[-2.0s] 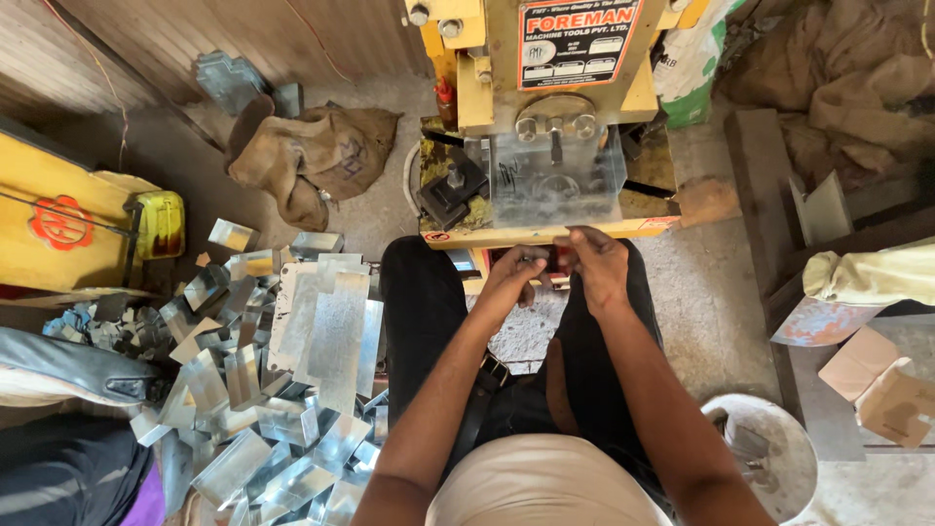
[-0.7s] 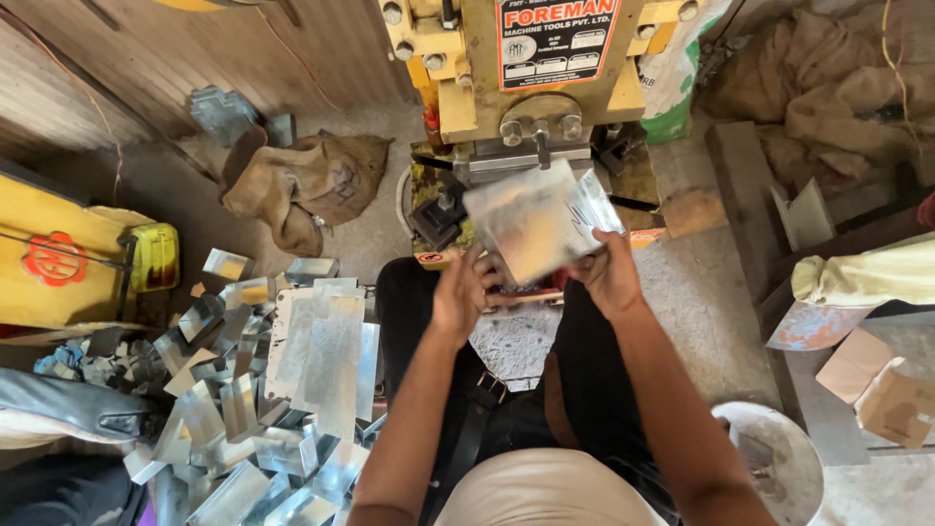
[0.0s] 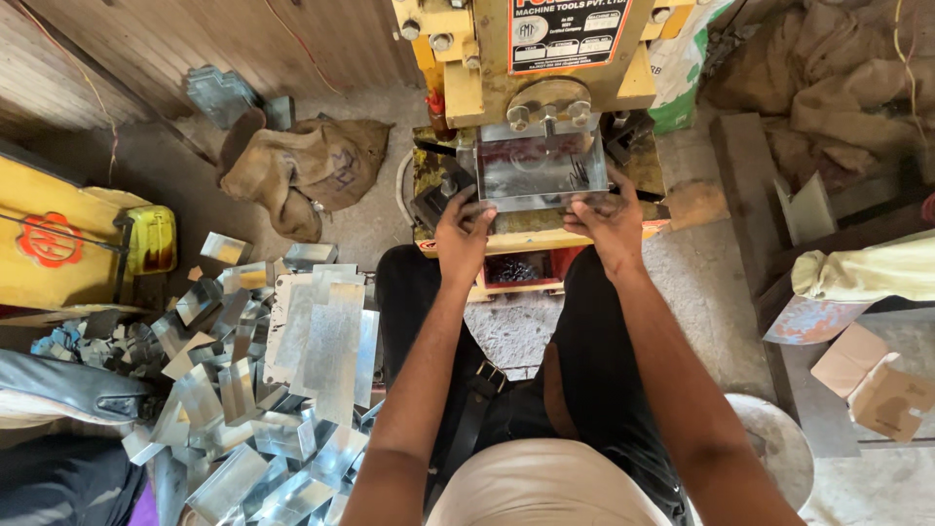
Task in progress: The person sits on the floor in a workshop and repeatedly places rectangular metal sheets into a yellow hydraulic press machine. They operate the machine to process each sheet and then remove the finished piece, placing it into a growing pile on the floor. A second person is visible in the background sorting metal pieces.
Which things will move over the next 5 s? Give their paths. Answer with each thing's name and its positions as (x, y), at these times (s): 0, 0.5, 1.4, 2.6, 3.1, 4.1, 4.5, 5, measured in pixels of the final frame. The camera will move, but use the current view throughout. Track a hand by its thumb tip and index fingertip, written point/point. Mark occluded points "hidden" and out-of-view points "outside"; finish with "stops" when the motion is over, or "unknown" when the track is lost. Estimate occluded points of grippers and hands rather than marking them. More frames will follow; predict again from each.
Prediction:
galvanized metal sheet folded into a tray: (541, 168) (543, 161) (537, 227) hidden hidden hidden hidden hidden
notched galvanized metal sheet: (329, 343) (329, 343) (333, 361) (406, 288) (543, 267) (518, 253) (532, 243) (539, 233)
left hand: (492, 212)/(474, 189) (498, 204)/(463, 192) (395, 393)/(362, 344) (380, 323)/(373, 309) (491, 283)/(509, 270) (513, 295)/(512, 268) (497, 256)/(501, 245) (485, 253)/(489, 258)
right hand: (577, 205)/(602, 168) (577, 200)/(616, 160) (597, 228)/(594, 216) (557, 283)/(544, 295) (633, 278)/(607, 261) (543, 325)/(545, 293) (595, 263)/(614, 235) (597, 249)/(606, 220)

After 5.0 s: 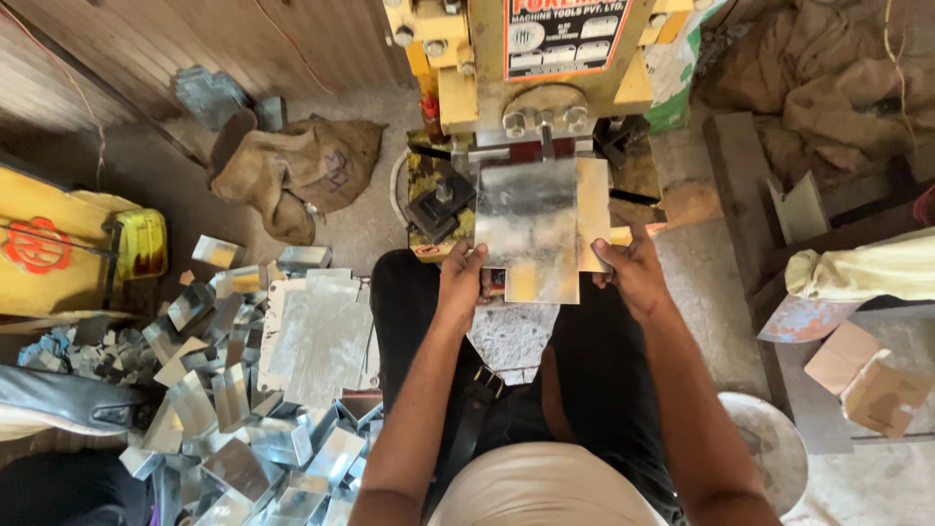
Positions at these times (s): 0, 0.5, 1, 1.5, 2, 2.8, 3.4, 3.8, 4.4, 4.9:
notched galvanized metal sheet: (538, 226) (542, 220) (537, 216) (548, 174) (546, 199) (535, 203) (537, 207) (534, 207) (562, 197) (528, 198)
left hand: (483, 248)/(488, 253) (485, 239)/(490, 239) (449, 233)/(492, 243) (435, 231)/(485, 226) (512, 267)/(512, 228) (487, 253)/(488, 241) (480, 259)/(487, 242) (449, 248)/(484, 241) (485, 254)/(521, 246) (494, 245)/(489, 226)
right hand: (597, 242)/(604, 212) (637, 217)/(609, 219) (649, 209)/(600, 209) (668, 183)/(606, 188) (560, 335)/(538, 317) (611, 245)/(604, 225) (619, 249)/(607, 224) (651, 232)/(607, 219) (608, 210)/(603, 191) (547, 246)/(543, 242)

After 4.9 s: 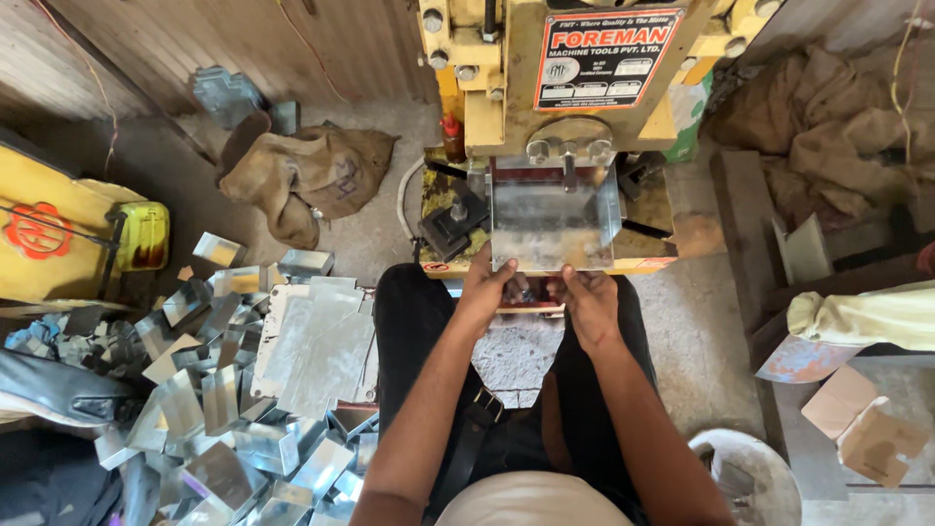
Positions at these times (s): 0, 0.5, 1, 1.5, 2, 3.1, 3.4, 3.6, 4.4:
notched galvanized metal sheet: (551, 219) (560, 193) (577, 247) (560, 203) (566, 195) (325, 365) outside outside hidden
notched galvanized metal sheet: (320, 346) (320, 346) (320, 346) (320, 346) (320, 346) (320, 346) (320, 346) (334, 334) (291, 323)
left hand: (514, 263)/(510, 243) (549, 287)/(550, 287) (549, 270)/(554, 291) (512, 251)/(492, 221) (511, 231)/(489, 211) (347, 340)/(336, 329) (341, 332)/(296, 328) (347, 338)/(294, 336) (254, 350)/(255, 352)
right hand: (567, 268)/(562, 263) (583, 266)/(570, 259) (655, 256)/(613, 244) (585, 245)/(619, 200) (592, 227)/(623, 192) (455, 326)/(461, 280) (396, 418)/(376, 394) (447, 351)/(433, 335) (509, 321)/(496, 312)

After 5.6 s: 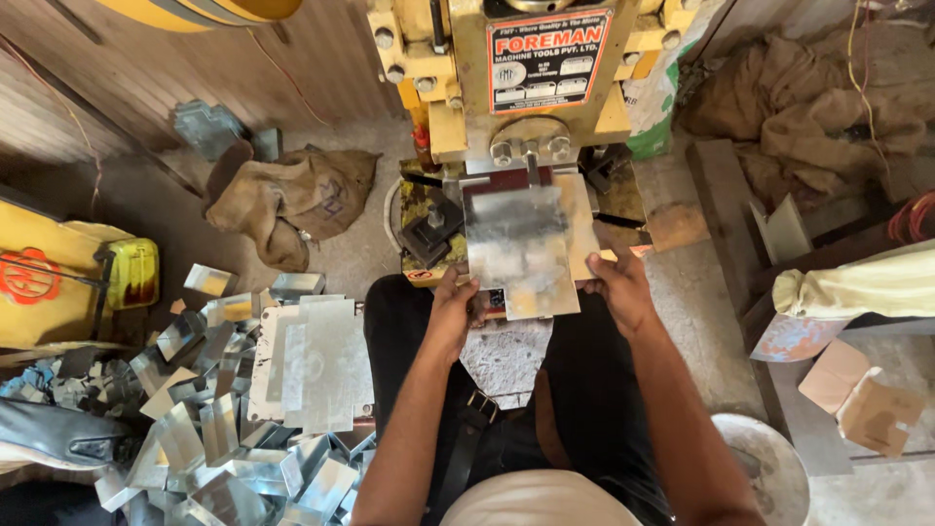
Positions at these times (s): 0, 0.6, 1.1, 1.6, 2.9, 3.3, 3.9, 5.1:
notched galvanized metal sheet: (529, 243) (527, 240) (532, 224) (537, 245) (542, 196) (536, 215) (526, 216) (565, 260)
left hand: (476, 280)/(478, 270) (450, 261)/(482, 269) (454, 258)/(499, 265) (511, 281)/(500, 256) (437, 247)/(481, 252) (460, 252)/(504, 263) (474, 249)/(473, 237) (518, 267)/(530, 273)
right hand: (590, 256)/(595, 228) (629, 230)/(591, 221) (601, 215)/(586, 208) (621, 321)/(615, 306) (656, 230)/(604, 215) (596, 219)/(583, 206) (538, 264)/(531, 271) (624, 245)/(582, 241)

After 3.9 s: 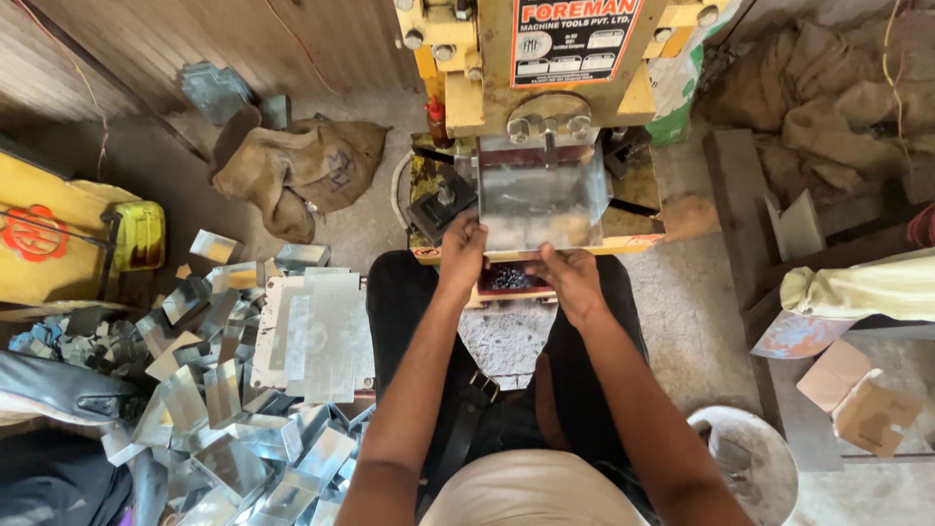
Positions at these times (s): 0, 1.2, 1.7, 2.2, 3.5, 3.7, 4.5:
notched galvanized metal sheet: (539, 197) (576, 244) (519, 249) (544, 187) (559, 204) (521, 226) hidden
notched galvanized metal sheet: (327, 338) (327, 338) (327, 338) (327, 338) (327, 338) (327, 338) (306, 313)
left hand: (484, 228)/(484, 216) (528, 248)/(540, 255) (418, 238)/(474, 220) (500, 233)/(482, 208) (466, 295)/(462, 267) (377, 330)/(362, 317) (332, 333)/(325, 336)
right hand: (548, 247)/(540, 253) (637, 231)/(594, 225) (593, 240)/(586, 215) (571, 230)/(605, 186) (620, 210)/(615, 202) (588, 226)/(569, 219) (478, 297)/(465, 296)

